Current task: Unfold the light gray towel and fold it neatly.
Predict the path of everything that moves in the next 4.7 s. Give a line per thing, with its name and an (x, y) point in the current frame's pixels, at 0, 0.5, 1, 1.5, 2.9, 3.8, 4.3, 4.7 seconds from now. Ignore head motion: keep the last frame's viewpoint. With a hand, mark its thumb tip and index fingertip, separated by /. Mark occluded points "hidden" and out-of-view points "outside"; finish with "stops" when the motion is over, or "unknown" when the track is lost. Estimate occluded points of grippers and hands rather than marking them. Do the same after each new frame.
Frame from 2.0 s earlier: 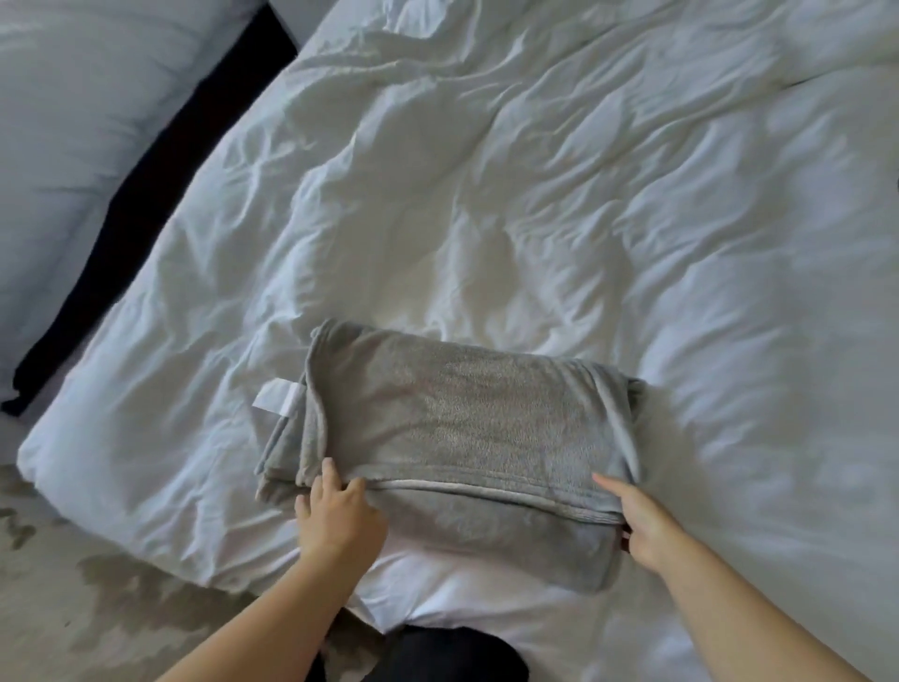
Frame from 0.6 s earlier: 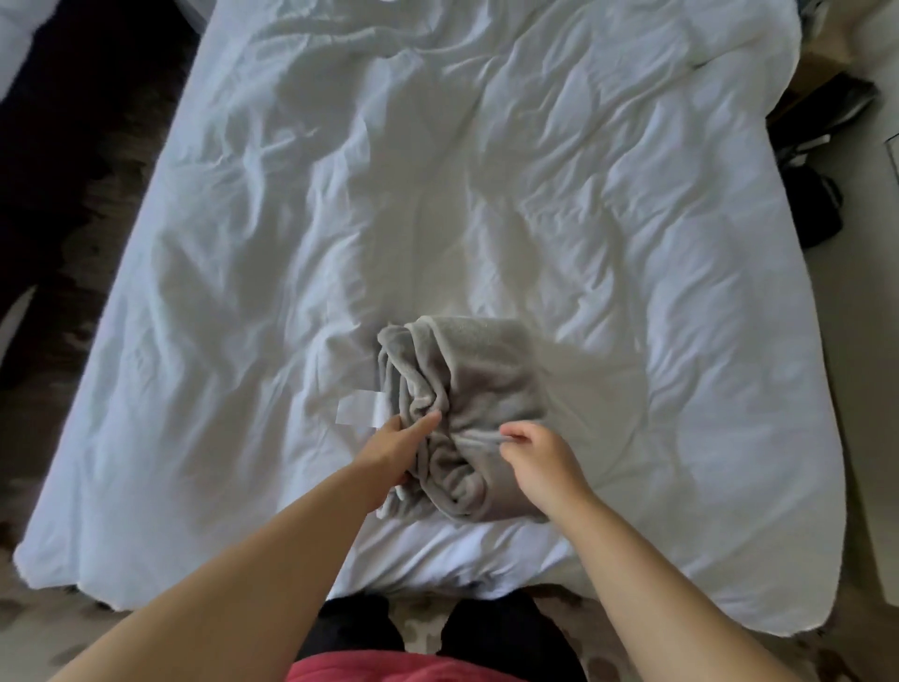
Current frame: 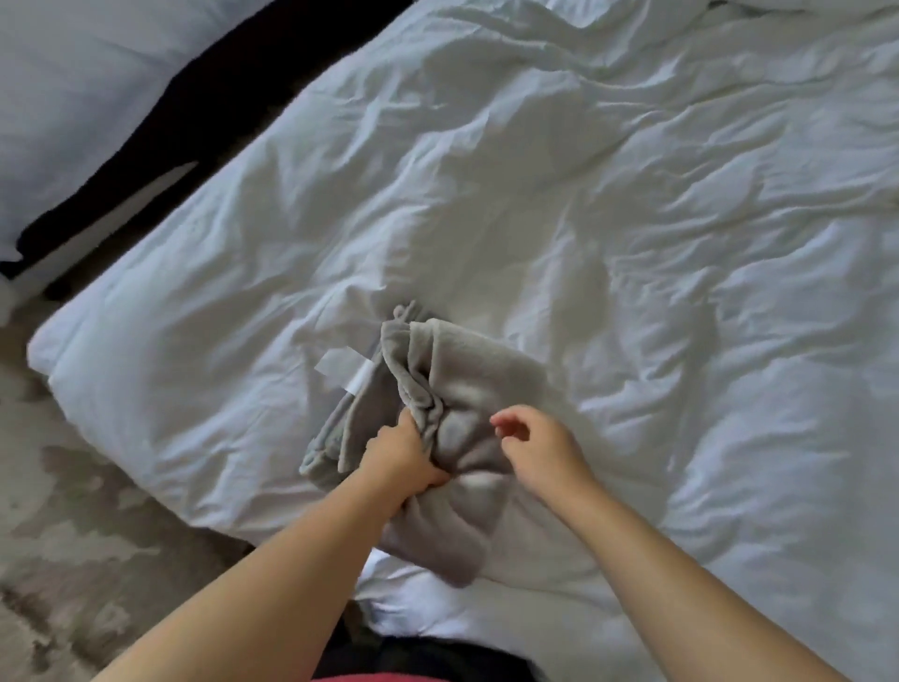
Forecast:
light gray towel: (447, 439) (428, 406) (424, 428) (417, 418) (403, 402) (381, 422) (368, 400) (366, 397)
left hand: (455, 475)/(416, 419) (367, 371)/(384, 381) (386, 473)/(371, 459) (313, 442)/(275, 421) (371, 424)/(341, 398) (303, 372)/(285, 376) (272, 354)/(230, 341) (329, 342)/(309, 303)
right hand: (507, 440)/(487, 423) (457, 322)/(463, 323) (440, 325)/(448, 327) (436, 318)/(458, 301) (397, 346)/(380, 316) (474, 437)/(472, 438) (462, 411)/(484, 406) (378, 354)/(398, 314)

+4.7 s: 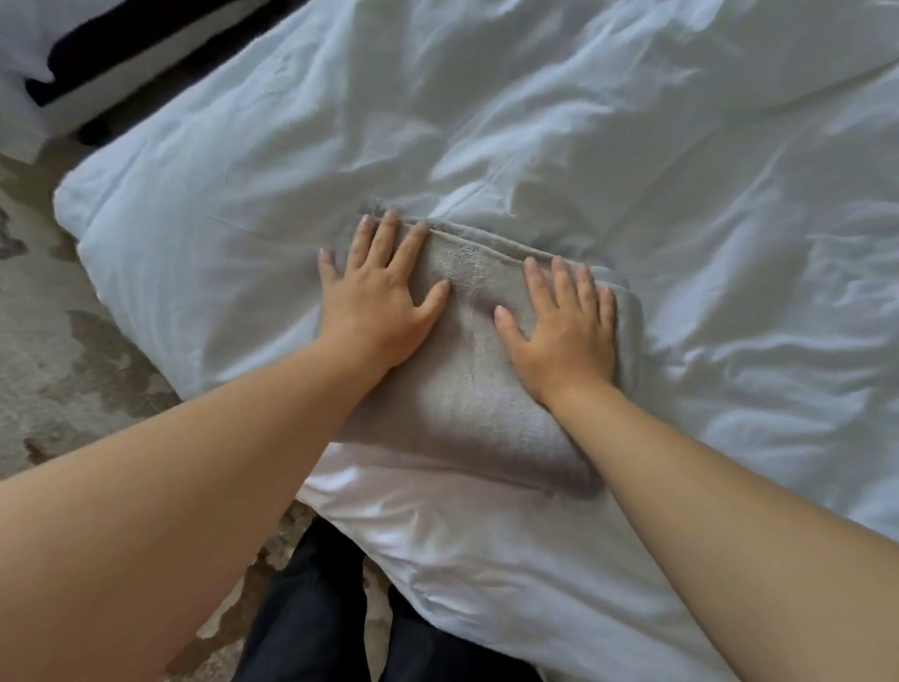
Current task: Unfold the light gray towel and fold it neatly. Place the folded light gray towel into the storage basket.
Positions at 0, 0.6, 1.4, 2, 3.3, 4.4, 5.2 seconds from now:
light gray towel: (475, 359) (479, 338) (486, 357) (473, 331) (469, 476) hidden hidden
left hand: (444, 278)/(421, 218) (433, 285)/(408, 247) (428, 283)/(402, 225) (416, 332)/(401, 292) (287, 433)/(286, 480) unknown
right hand: (502, 307)/(532, 256) (533, 302)/(557, 278) (553, 307)/(595, 267) (506, 367)/(521, 324) (641, 443)/(603, 426) unknown

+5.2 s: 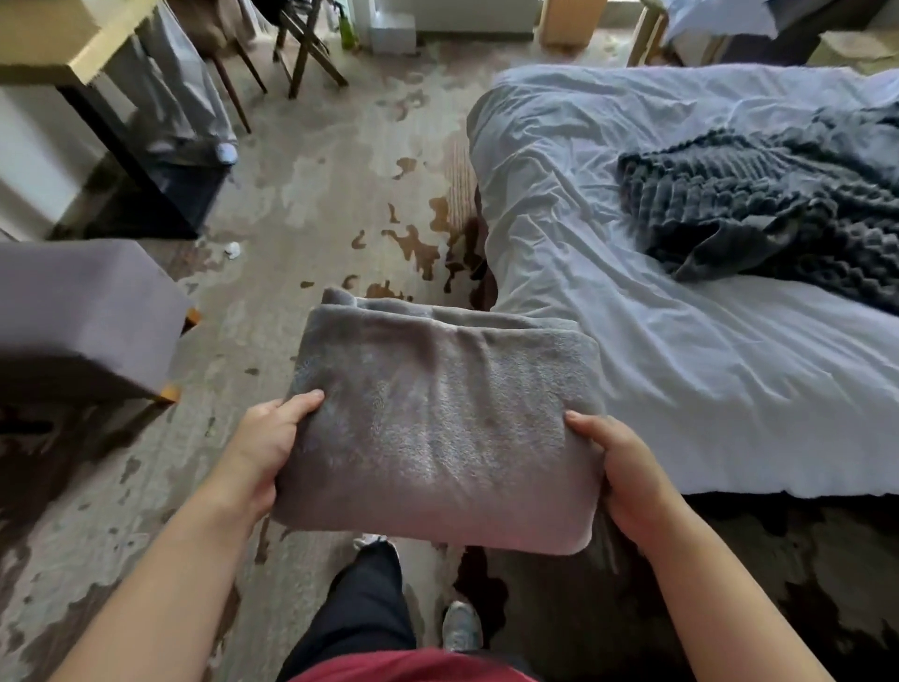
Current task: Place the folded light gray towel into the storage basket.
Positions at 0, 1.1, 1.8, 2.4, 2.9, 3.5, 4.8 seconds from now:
light gray towel: (444, 425) (426, 92) outside outside outside outside outside
left hand: (326, 392)/(338, 405) (370, 81)/(375, 88) outside outside outside outside outside
right hand: (564, 415)/(547, 412) (483, 75)/(477, 87) outside outside outside outside outside

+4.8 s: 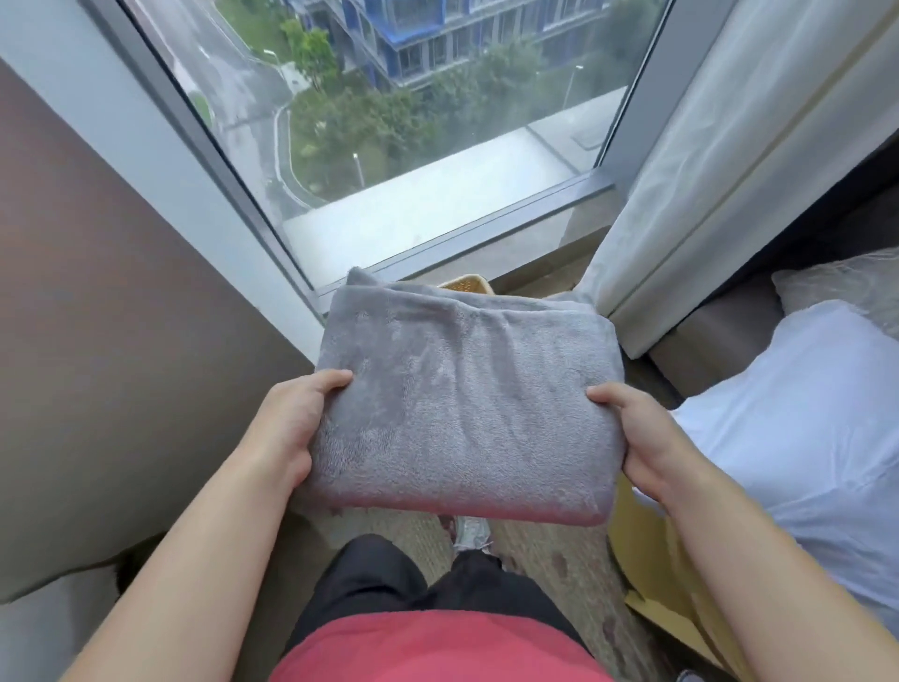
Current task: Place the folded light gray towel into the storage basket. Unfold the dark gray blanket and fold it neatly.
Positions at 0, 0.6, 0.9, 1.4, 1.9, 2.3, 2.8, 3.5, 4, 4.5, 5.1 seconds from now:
light gray towel: (466, 402) (452, 316) (445, 335) (438, 356) (436, 380) (434, 370) (436, 382) (429, 344) (429, 344) hidden hidden
left hand: (356, 374)/(363, 380) (365, 313)/(371, 313) (386, 344)/(390, 344) (400, 359)/(397, 364) (393, 390)/(390, 401) (420, 368)/(407, 360) (423, 371)/(408, 359) (425, 302)/(425, 318) (497, 280)/(483, 284) outside outside
right hand: (579, 392)/(564, 389) (522, 283)/(519, 287) (494, 306)/(492, 310) (467, 333)/(470, 337) (463, 361)/(464, 360) (455, 355)/(462, 340) (445, 359)/(445, 342) (454, 303)/(462, 307) (575, 239)/(585, 246) outside unknown

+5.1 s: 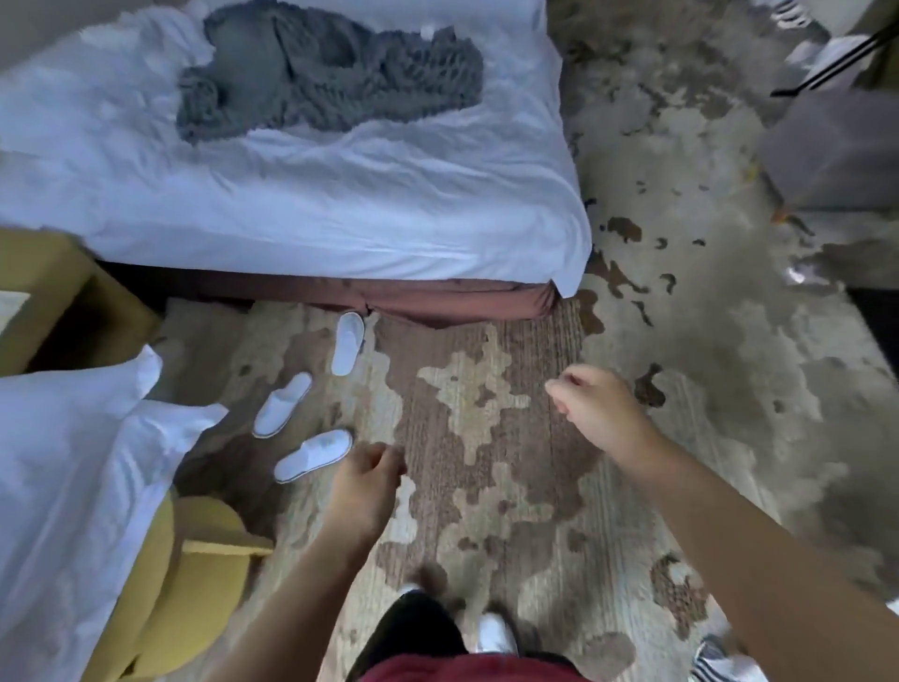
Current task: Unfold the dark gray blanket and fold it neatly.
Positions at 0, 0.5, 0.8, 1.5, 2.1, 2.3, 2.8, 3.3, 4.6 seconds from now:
dark gray ribbed blanket: (323, 73) (323, 73) (323, 73) (323, 73) (323, 73) (323, 73) (323, 73) (388, 109) (348, 4)
left hand: (395, 446)/(397, 480) (529, 271)/(518, 277) (626, 166)/(611, 169) (616, 99)/(612, 105) outside (494, 17)/(502, 21) (475, 70)/(470, 78) (456, 63)/(446, 77) outside
right hand: (547, 384)/(565, 401) (674, 301)/(683, 307) (717, 277)/(719, 280) (688, 56)/(699, 50) (621, 33)/(632, 22) (561, 27)/(568, 15) (451, 47)/(441, 41) (496, 53)/(497, 45) outside

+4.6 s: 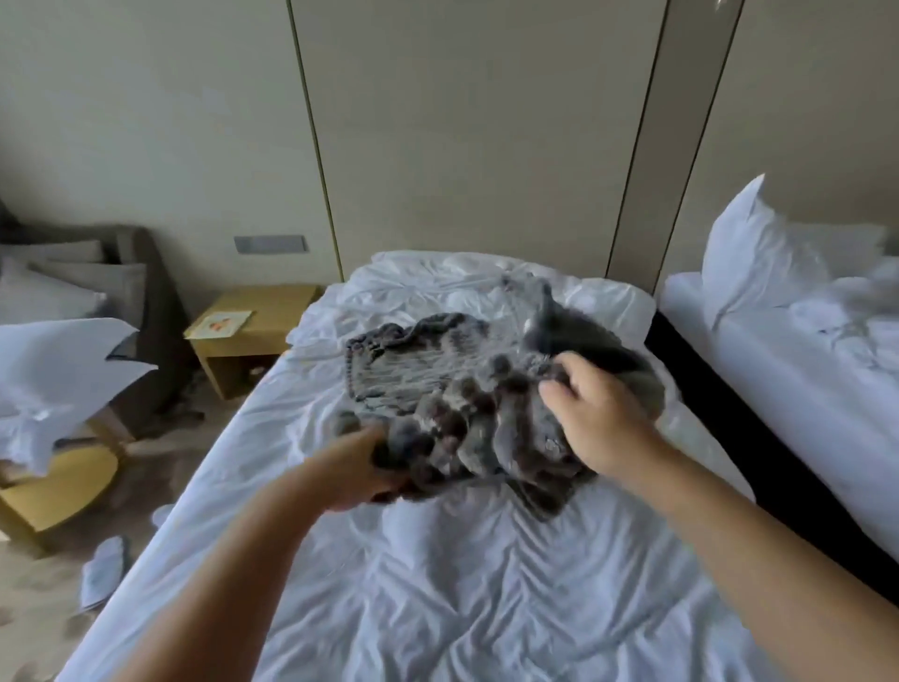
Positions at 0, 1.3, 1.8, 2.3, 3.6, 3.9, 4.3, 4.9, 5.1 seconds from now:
dark gray ribbed blanket: (499, 394) (490, 448) (488, 437) (484, 437) (483, 467) (481, 467) (479, 452) (492, 505) (473, 401)
left hand: (399, 475)/(397, 473) (443, 557)/(433, 488) (448, 482)/(443, 428) (491, 509)/(487, 491) (467, 503)/(481, 512) (442, 524)/(434, 507) (431, 547)/(420, 529) (478, 626)/(461, 633) (439, 424)/(434, 429)
right hand: (541, 382)/(546, 394) (533, 473)/(519, 474) (508, 539)/(503, 519) (496, 472)/(460, 437) (502, 564)/(502, 558) (524, 628)/(523, 627) (527, 533)/(534, 518) (564, 659)/(571, 656) (525, 407)/(533, 417)

